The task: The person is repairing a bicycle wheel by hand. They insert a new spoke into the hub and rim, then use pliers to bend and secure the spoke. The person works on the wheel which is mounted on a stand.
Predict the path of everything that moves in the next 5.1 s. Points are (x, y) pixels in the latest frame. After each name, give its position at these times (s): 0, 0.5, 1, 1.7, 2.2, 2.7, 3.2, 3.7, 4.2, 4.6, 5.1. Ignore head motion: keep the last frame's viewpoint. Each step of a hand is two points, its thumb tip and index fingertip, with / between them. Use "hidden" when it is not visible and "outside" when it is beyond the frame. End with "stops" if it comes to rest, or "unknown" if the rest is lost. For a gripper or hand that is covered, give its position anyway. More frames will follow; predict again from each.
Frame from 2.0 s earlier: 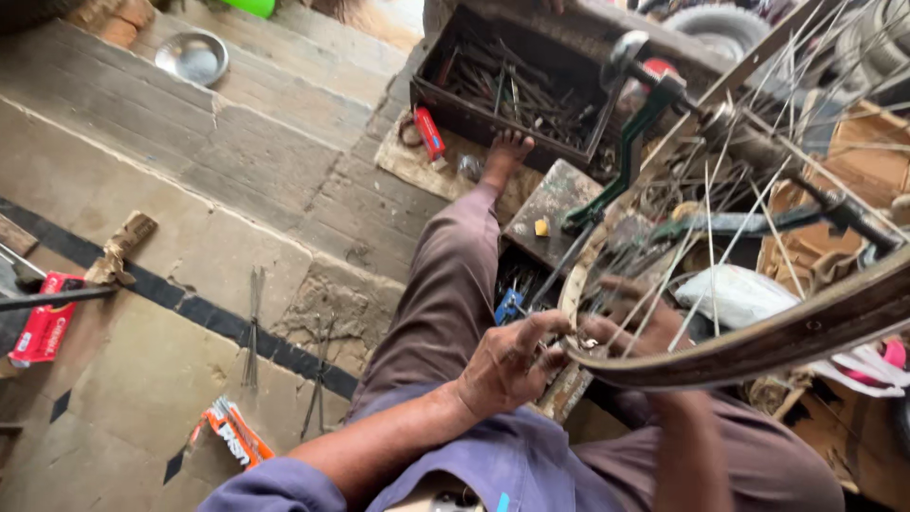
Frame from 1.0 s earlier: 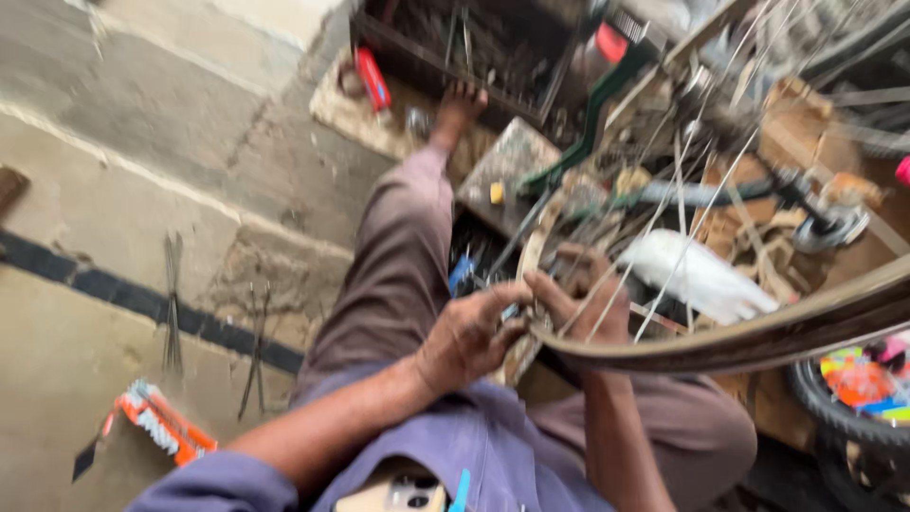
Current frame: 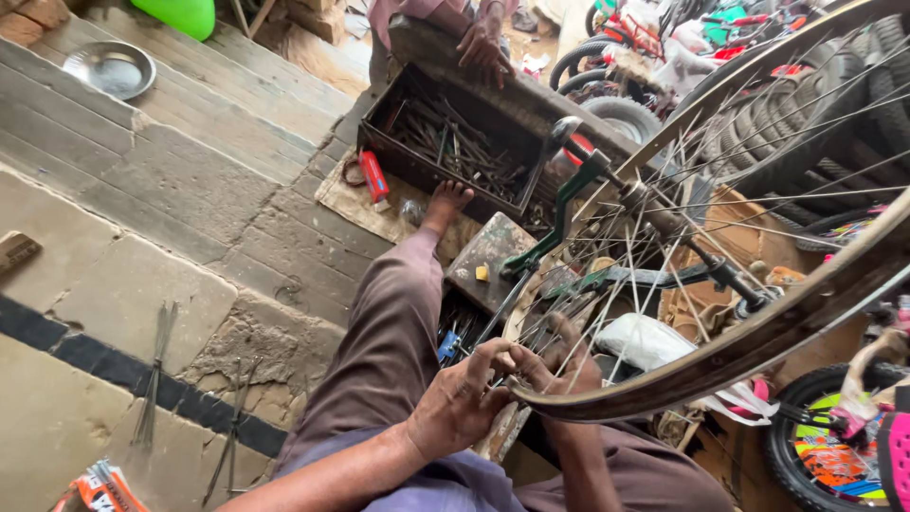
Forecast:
spoked bicycle wheel: (671, 228) (679, 244) (678, 248) (708, 250) (697, 246) (690, 241) (681, 235) (692, 233) (710, 242) (709, 233) (707, 230)
round metal spoke wrench: (503, 364) (615, 367) hidden hidden hidden hidden hidden hidden hidden hidden hidden
left hand: (518, 394)/(511, 345) (654, 427)/(668, 375) (805, 371)/(808, 297) (766, 377)/(797, 300) (766, 370)/(791, 299) (773, 370)/(782, 304) (758, 357)/(752, 281) (757, 345)/(760, 279) (762, 348)/(765, 278) (751, 356)/(760, 276) (739, 348)/(756, 268)
right hand: (521, 357)/(563, 318) (661, 380)/(657, 345) (775, 347)/(727, 303) (777, 335)/(736, 289) (767, 328)/(726, 278) (770, 333)/(721, 284) (762, 336)/(699, 297) (745, 331)/(696, 293) (770, 304)/(719, 280) (759, 301)/(729, 264) (742, 297)/(708, 268)

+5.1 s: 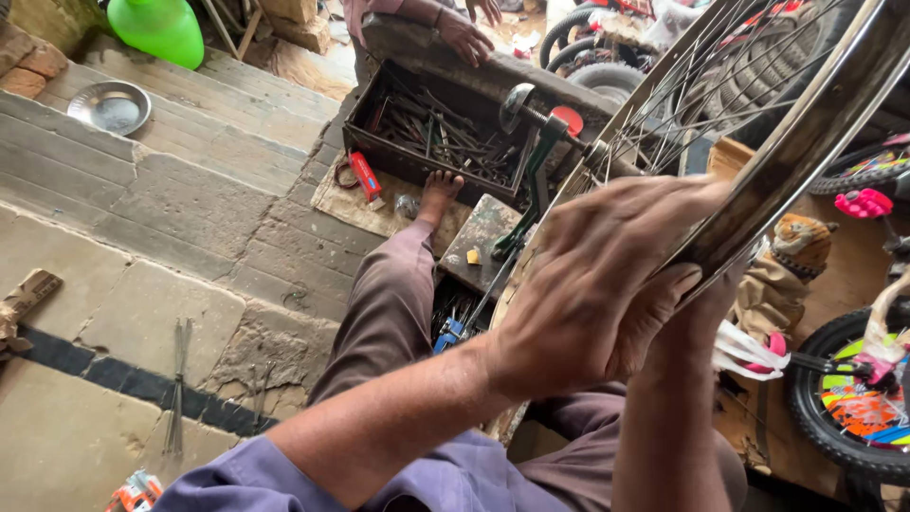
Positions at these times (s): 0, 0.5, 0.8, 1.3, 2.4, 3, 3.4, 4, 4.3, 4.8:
spoked bicycle wheel: (661, 168) (670, 174) (662, 175) (664, 166) (686, 166) (699, 232) (704, 236) (688, 237) (692, 238) (697, 227)
round metal spoke wrench: hidden (671, 218) (668, 226) hidden (613, 351) (615, 349) (611, 342) (609, 347) (608, 348) (601, 343)
left hand: (688, 274)/(688, 192) (697, 282)/(678, 224) (682, 269)/(663, 212) (687, 274)/(682, 213) (661, 260)/(687, 224) (653, 254)/(666, 237) (668, 247)/(670, 232) (646, 268)/(666, 246) (649, 270)/(666, 253) (654, 265)/(676, 245)
right hand: (717, 231)/(682, 209) (688, 262)/(665, 235) (694, 237)/(660, 228) (683, 263)/(659, 234) (632, 329)/(624, 338) (632, 337)/(620, 352) (628, 335)/(617, 350) (625, 336)/(615, 350) stops

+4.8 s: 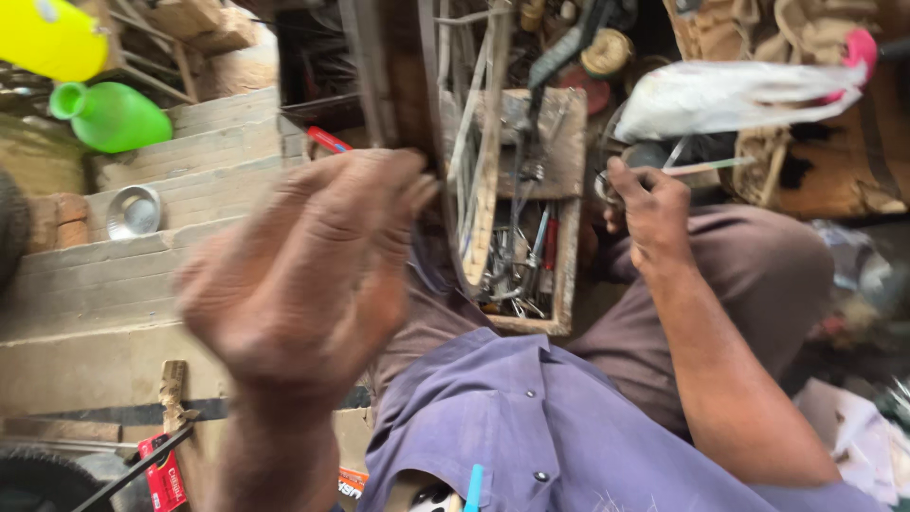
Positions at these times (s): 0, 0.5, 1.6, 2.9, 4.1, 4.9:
spoked bicycle wheel: (434, 85) (398, 38) (430, 85) (422, 74) (470, 62) (452, 71)
left hand: (426, 178)/(407, 147) (408, 200)/(397, 148) (435, 164)/(416, 141) (421, 164)/(402, 121) (393, 165)/(384, 135) (414, 163)/(405, 142)
right hand: (617, 164)/(618, 186) (615, 162)/(616, 179) outside outside (590, 167)/(586, 175) (579, 173)/(576, 184)

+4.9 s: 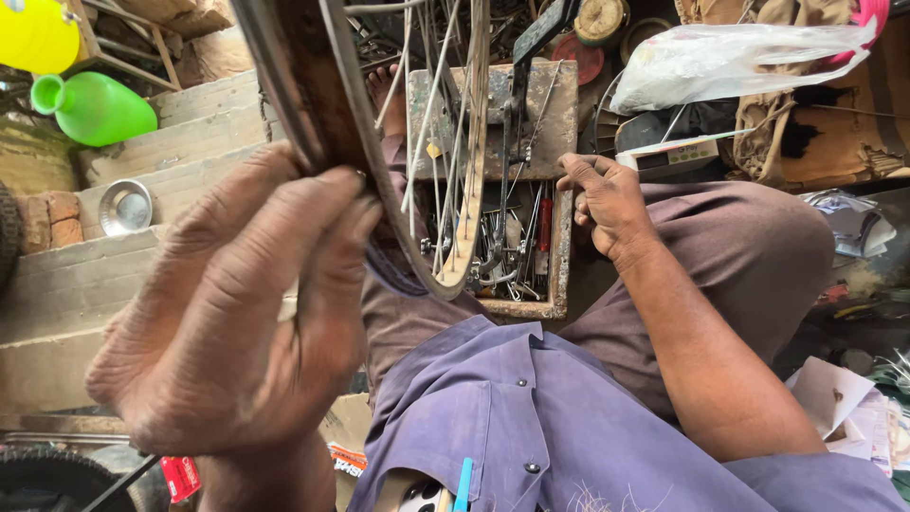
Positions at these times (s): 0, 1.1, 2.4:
spoked bicycle wheel: (391, 85) (369, 70) (374, 57)
left hand: (357, 195)/(340, 175) (374, 176)/(343, 144) (374, 179)/(329, 154)

